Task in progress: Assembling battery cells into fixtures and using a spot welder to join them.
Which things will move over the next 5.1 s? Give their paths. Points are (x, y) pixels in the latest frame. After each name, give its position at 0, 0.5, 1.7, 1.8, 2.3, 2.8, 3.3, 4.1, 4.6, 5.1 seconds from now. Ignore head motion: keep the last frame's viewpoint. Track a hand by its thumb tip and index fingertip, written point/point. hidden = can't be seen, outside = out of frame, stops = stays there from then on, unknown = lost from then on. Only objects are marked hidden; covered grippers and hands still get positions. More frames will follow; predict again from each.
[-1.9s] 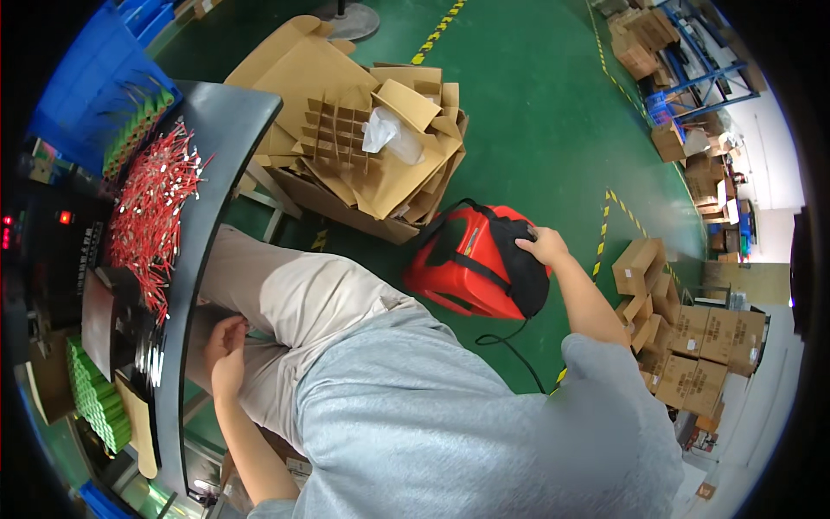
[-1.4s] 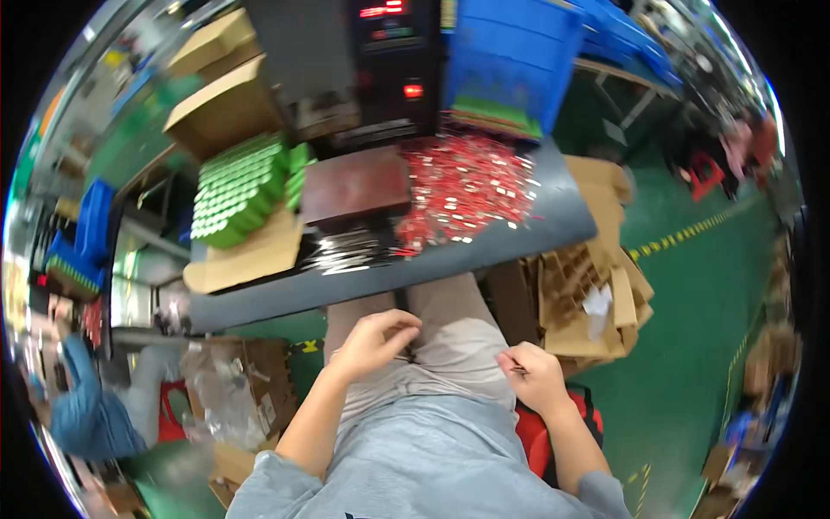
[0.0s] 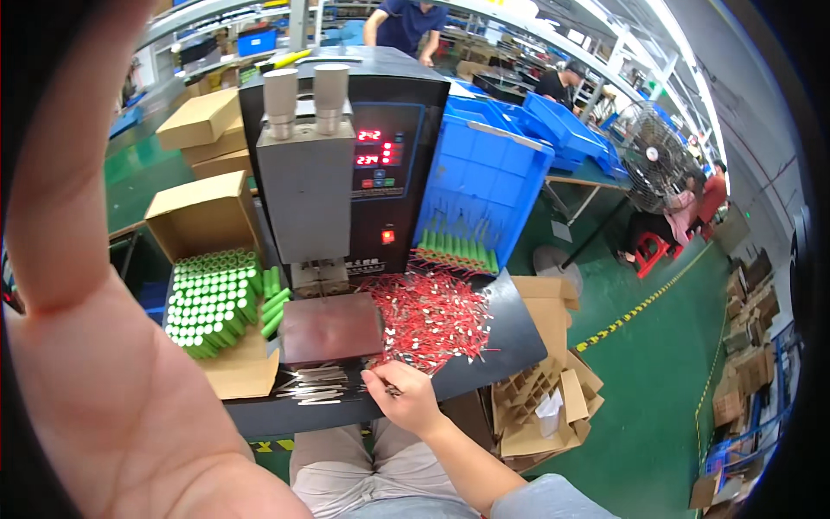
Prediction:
bundle of nickel strips: (392, 389) (390, 388) (404, 389) (410, 386) (396, 284) (389, 276) (388, 278) (386, 279) (448, 334) (422, 348)
green battery cell: hidden hidden (245, 339) (288, 330) (341, 307) (342, 303) (343, 305) (339, 303) (338, 312) (289, 334)
single nickel strip: hidden hidden hidden hidden (345, 297) (345, 293) (344, 296) (341, 295) (369, 311) (312, 328)
right hand: (366, 375)/(374, 377) (366, 382)/(370, 382) (373, 385)/(381, 387) (376, 378)/(383, 383) (357, 293)/(357, 307) (350, 288)/(351, 299) (348, 291)/(356, 306) (347, 293)/(349, 304) (431, 329)/(437, 324) (414, 347)/(420, 339)

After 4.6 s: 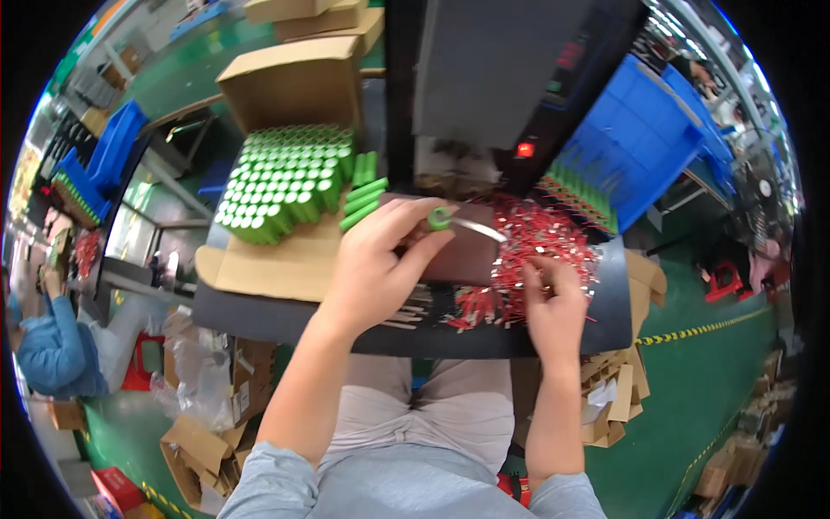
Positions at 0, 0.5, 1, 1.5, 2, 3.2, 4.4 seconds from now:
bundle of nickel strips: (545, 280) (511, 286) (519, 284) (530, 298) (569, 249) (528, 225) (542, 253)
green battery cell: (438, 219) (372, 233) (403, 222) (411, 222) (437, 217) (449, 207) (453, 237)
single nickel strip: (477, 228) (402, 231) (418, 271) (415, 269) (434, 273) (434, 273) (436, 317)
left hand: (436, 238)/(440, 208) (369, 235)/(366, 199) (406, 225)/(402, 203) (419, 239)/(419, 214) (447, 238)/(439, 208) (447, 228)/(441, 196) (457, 263)/(453, 228)
right hand: (529, 269)/(536, 265) (502, 283)/(511, 275) (507, 275)/(515, 274) (511, 282)/(517, 280) (520, 230)/(519, 242) (467, 208)/(467, 197) (476, 239)/(474, 225)

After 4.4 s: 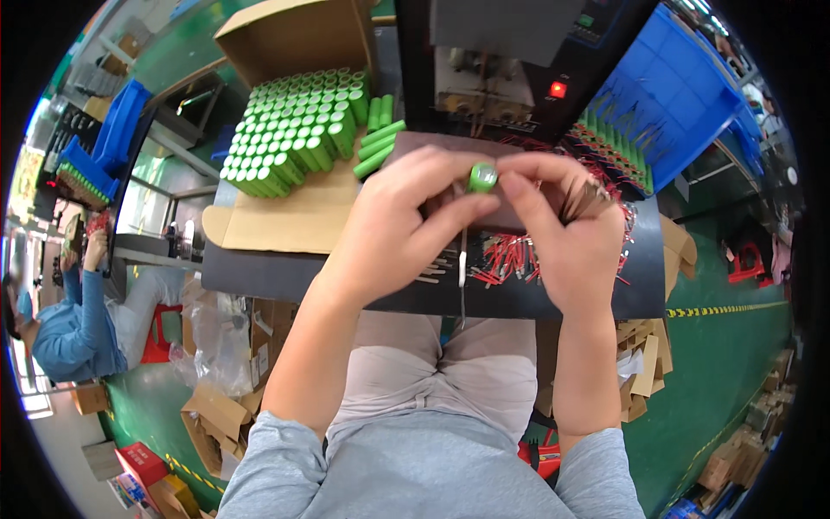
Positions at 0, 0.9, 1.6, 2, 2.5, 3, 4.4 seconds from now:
bundle of nickel strips: (585, 200) (655, 200) (645, 195) (655, 207) (571, 274) (525, 274) (526, 261)
green battery cell: (482, 178) (646, 173) (641, 167) (649, 178) hidden hidden hidden
left hand: (487, 207)/(482, 167) (491, 299)/(497, 291) (497, 302)/(501, 293) (500, 303)/(502, 295) (482, 308)/(487, 299) (279, 207)/(252, 169) (435, 174)/(434, 150)
right hand: (509, 180)/(506, 164) (644, 185)/(657, 184) (640, 190)/(643, 174) (648, 199)/(652, 183) (548, 268)/(535, 256) (487, 269)/(487, 250) (492, 252)/(488, 259)

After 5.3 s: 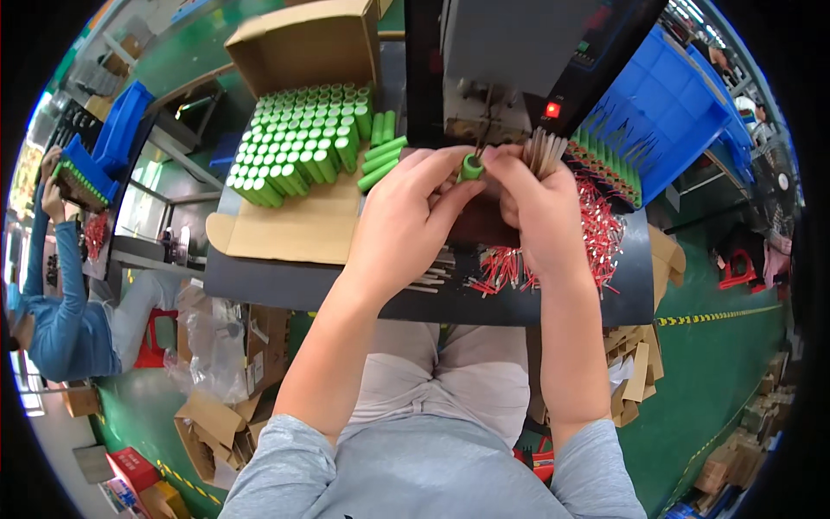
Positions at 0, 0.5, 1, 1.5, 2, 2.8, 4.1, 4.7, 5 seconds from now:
bundle of nickel strips: (543, 152) (549, 153) (544, 153) (588, 242) (533, 268) (542, 259) (559, 188) (569, 183) (565, 183)
green battery cell: (471, 167) (476, 169) (471, 168) (469, 182) (410, 175) (439, 177) (474, 169) stops
single nickel strip: (480, 154) (484, 156) (480, 155) (510, 186) (482, 204) (440, 231) (459, 235) stops
left hand: (461, 190)/(465, 157) (467, 192)/(463, 158) (461, 189)/(463, 158) (468, 205)/(471, 175) (424, 183)/(416, 163) (447, 189)/(448, 175) (477, 191)/(467, 160) stops
right hand: (488, 150)/(490, 159) (496, 152)/(504, 171) (490, 152)/(496, 173) (564, 217)/(555, 228) (528, 261)/(535, 254) (530, 251)/(539, 248) (497, 170)/(492, 160) stops

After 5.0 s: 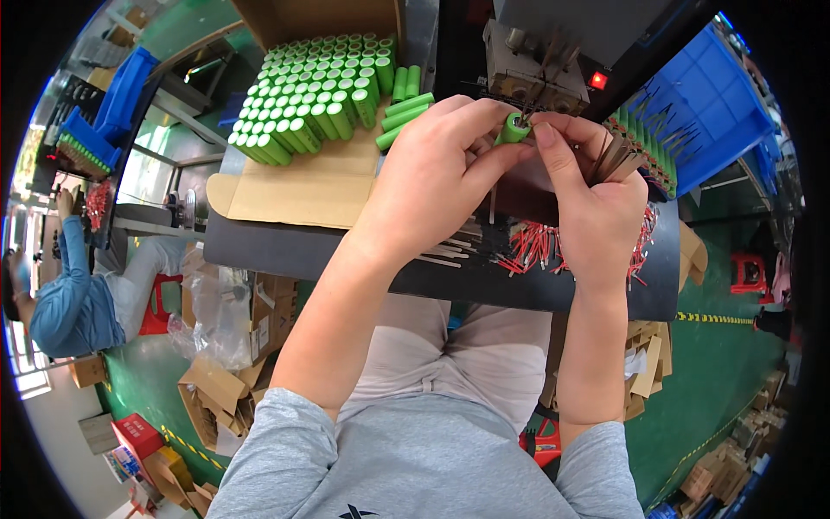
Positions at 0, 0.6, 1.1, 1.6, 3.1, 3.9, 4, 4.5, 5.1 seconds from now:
bundle of nickel strips: (616, 160) (634, 238) (702, 256) (678, 208) (608, 266) (610, 267) (610, 265) (607, 268) (603, 271)
green battery cell: (514, 128) (530, 209) (666, 200) (678, 182) hidden hidden hidden hidden hidden
single nickel strip: (492, 205) (495, 292) hidden hidden hidden hidden hidden hidden hidden
left hand: (516, 153)/(504, 117) (536, 245)/(533, 205) (511, 270)/(515, 282) (516, 284)/(515, 285) outside outside outside outside (532, 475)/(547, 454)
right hand: (545, 130)/(540, 120) (563, 214)/(561, 185) (677, 218)/(682, 212) (670, 193)/(682, 192) (581, 238)/(568, 236) (586, 235)/(568, 236) (586, 234)/(569, 236) (582, 236)/(565, 239) (573, 237)/(558, 244)

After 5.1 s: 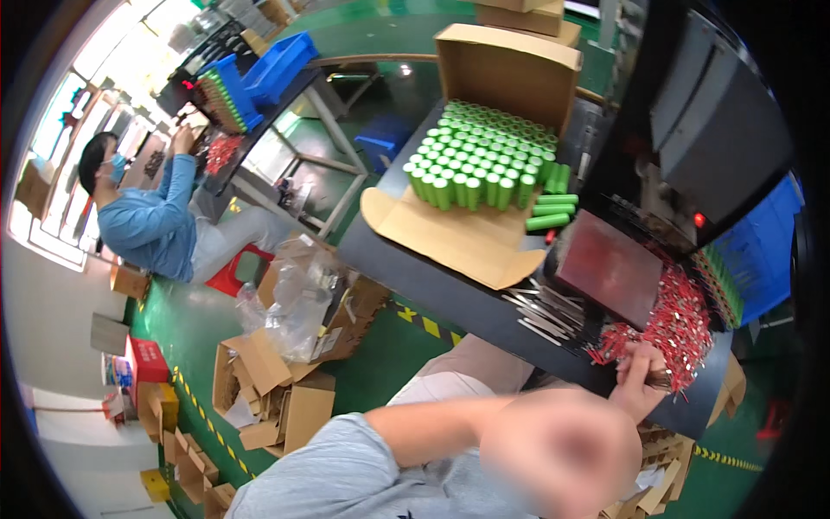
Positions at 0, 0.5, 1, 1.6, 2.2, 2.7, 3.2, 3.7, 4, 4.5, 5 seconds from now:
bundle of nickel strips: (658, 379) (648, 373) (655, 372) (679, 364) (700, 269) (698, 265) (698, 262) (695, 262) (714, 319) (654, 348) (656, 352)
green battery cell: hidden (470, 188) (529, 236) (622, 250) (629, 251) (630, 248) (631, 248) (628, 245) (624, 253) (592, 266) (619, 252)
single nickel strip: hidden hidden hidden hidden (644, 246) (644, 241) (644, 242) (642, 239) (655, 271) (625, 285) (594, 298)
left hand: (587, 504)/(599, 492) (470, 225)/(469, 181) (534, 239)/(523, 218) (621, 271)/(621, 245) (630, 273)/(624, 244) (624, 268)/(626, 237) (625, 269)/(624, 236) (620, 266)/(623, 238) (620, 274)/(628, 249) (602, 274)/(608, 244) (624, 270)/(624, 248)
right hand: (643, 346)/(629, 348) (645, 347)/(628, 342) (647, 344)/(639, 345) (663, 325)/(653, 331) (660, 244)/(661, 234) (654, 240)/(661, 223) (655, 240)/(660, 221) (655, 241)/(657, 226) (692, 284)/(692, 277) (648, 336)/(656, 334) (647, 341)/(655, 339)

